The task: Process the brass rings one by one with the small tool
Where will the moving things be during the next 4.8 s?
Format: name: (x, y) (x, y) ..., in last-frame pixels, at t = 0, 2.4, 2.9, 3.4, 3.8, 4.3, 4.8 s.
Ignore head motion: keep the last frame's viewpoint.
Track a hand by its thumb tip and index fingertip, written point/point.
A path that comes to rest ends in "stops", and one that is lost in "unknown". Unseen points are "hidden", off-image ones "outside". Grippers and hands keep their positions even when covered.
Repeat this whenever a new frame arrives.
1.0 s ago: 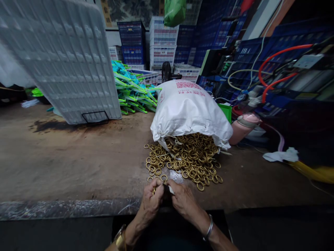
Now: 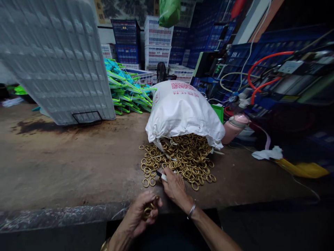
small white-handled knife: (162, 176) (177, 183) (180, 179) (179, 181) (171, 186) (165, 177) (154, 172)
handful of brass rings: (148, 210) hidden hidden hidden hidden (153, 201) (142, 200)
brass ring: hidden (168, 184) (170, 182) (168, 182) (166, 181) (156, 194) hidden
right hand: (165, 177)/(162, 175) (171, 180)/(168, 183) (174, 179)/(173, 185) (173, 180)/(171, 184) (174, 191)/(166, 189) (167, 180)/(162, 179) (158, 174)/(154, 172)

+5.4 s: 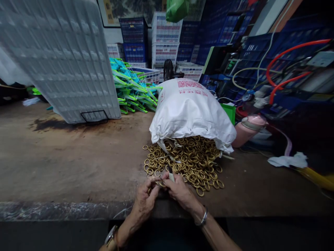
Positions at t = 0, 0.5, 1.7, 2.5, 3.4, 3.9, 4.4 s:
small white-handled knife: (171, 176) hidden (165, 191) (158, 175) (170, 179) (172, 180) (174, 179)
brass ring: (160, 183) (163, 186) (157, 185) (149, 194) hidden hidden hidden
left hand: (160, 186)/(162, 180) (164, 189)/(165, 194) (160, 189)/(158, 197) (148, 188)/(152, 195) (158, 181)/(158, 184) (163, 182)/(163, 192) (163, 179)/(163, 186)

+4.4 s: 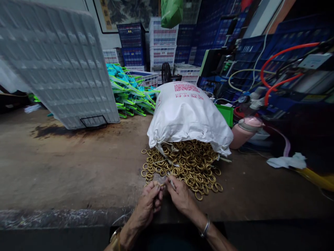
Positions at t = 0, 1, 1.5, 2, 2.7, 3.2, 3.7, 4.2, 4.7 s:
small white-handled knife: (172, 183) (165, 190) (162, 191) (156, 187) (168, 180) (170, 190) (176, 189) (166, 198) (164, 196)
handful of brass rings: hidden hidden hidden (127, 202) (146, 209) hidden hidden hidden hidden
brass ring: (162, 186) (160, 186) (155, 189) (131, 191) hidden hidden hidden hidden hidden
brass ring: hidden hidden hidden (152, 189) (158, 187) (161, 194) (165, 194) (163, 192) (159, 198)
left hand: (161, 184)/(160, 191) (160, 187)/(158, 194) (157, 190)/(158, 199) (131, 186)/(131, 188) (151, 191)/(152, 190) (162, 197)/(162, 201) (164, 194)/(164, 202) (164, 195)/(162, 201) (162, 201)/(161, 209)
right hand: (167, 183)/(166, 188) (169, 197)/(161, 192) (168, 196)/(162, 193) (155, 190)/(154, 186) (160, 184)/(162, 185) (162, 191)/(163, 193) (169, 189)/(167, 194) (170, 204)/(164, 201) (170, 201)/(165, 195)

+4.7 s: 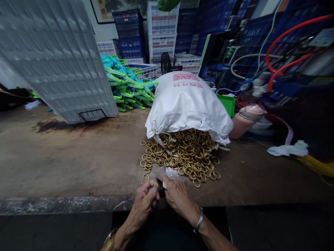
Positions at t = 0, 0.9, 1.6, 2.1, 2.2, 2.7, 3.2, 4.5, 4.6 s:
small white-handled knife: (162, 184) (147, 178) (156, 177) (155, 176) (156, 177) (161, 179) (163, 176) (160, 170) (157, 169)
handful of brass rings: hidden (128, 204) (134, 201) (135, 199) (137, 200) hidden hidden (141, 207) (137, 202)
brass ring: (146, 177) hidden hidden hidden hidden (152, 182) (154, 181) (150, 186) (146, 185)
left hand: (160, 187)/(158, 195) (132, 189)/(133, 192) (137, 185)/(138, 189) (141, 181)/(140, 184) (142, 180)/(142, 182) (151, 181)/(151, 186) (152, 182)/(153, 187) (146, 186)/(148, 191) (142, 185)/(144, 190)
right hand: (168, 189)/(163, 184) (151, 183)/(147, 177) (157, 180)/(156, 176) (158, 179)/(156, 176) (159, 180)/(156, 178) (153, 177)/(154, 181) (155, 176)/(157, 183) (164, 174)/(160, 173) (161, 172)/(156, 170)

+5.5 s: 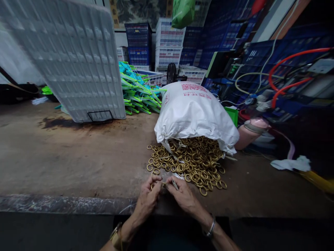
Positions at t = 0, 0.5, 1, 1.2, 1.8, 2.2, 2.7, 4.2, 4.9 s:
small white-handled knife: (175, 184) (176, 183) (177, 183) (176, 185) (168, 190) (167, 181) (159, 168) (171, 179) (165, 188)
handful of brass rings: (152, 186) (158, 191) hidden hidden hidden hidden (145, 202) (157, 202) (155, 206)
brass ring: (163, 183) (168, 186) (167, 187) (166, 186) (164, 186) (167, 196) (150, 191) hidden hidden
left hand: (162, 182)/(161, 182) (169, 186)/(167, 192) (167, 186)/(166, 194) (164, 184)/(164, 192) (164, 185)/(162, 192) (163, 194)/(163, 202) (149, 187)/(151, 187) (163, 184)/(162, 191) (160, 185)/(159, 192)

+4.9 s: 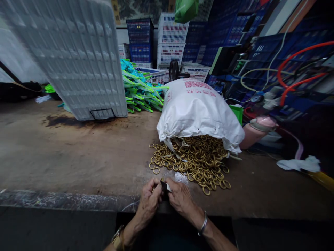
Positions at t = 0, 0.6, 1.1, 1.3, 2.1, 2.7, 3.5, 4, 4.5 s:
small white-handled knife: (168, 187) (166, 173) (158, 168) (160, 171) (180, 180) (178, 180) (171, 187) (170, 168) (173, 170)
handful of brass rings: (157, 204) (155, 209) (145, 197) (147, 195) (160, 192) hidden hidden (155, 202) (153, 197)
brass ring: (163, 181) (162, 188) hidden hidden hidden hidden hidden hidden hidden
brass ring: hidden hidden hidden hidden (170, 187) (170, 185) (167, 184) (160, 189) hidden
left hand: (163, 183)/(161, 191) (160, 190)/(163, 197) (148, 181)/(151, 185) (152, 180)/(151, 186) (168, 189)/(171, 191) (172, 185)/(171, 193) (169, 187)/(166, 196) (160, 184)/(163, 192) (158, 181)/(158, 186)
right hand: (172, 191)/(165, 189) (169, 176)/(166, 175) (159, 171)/(158, 169) (162, 174)/(160, 173) (170, 181)/(171, 183) (169, 180)/(171, 189) (176, 191)/(169, 188) (171, 170)/(171, 168) (174, 171)/(171, 170)

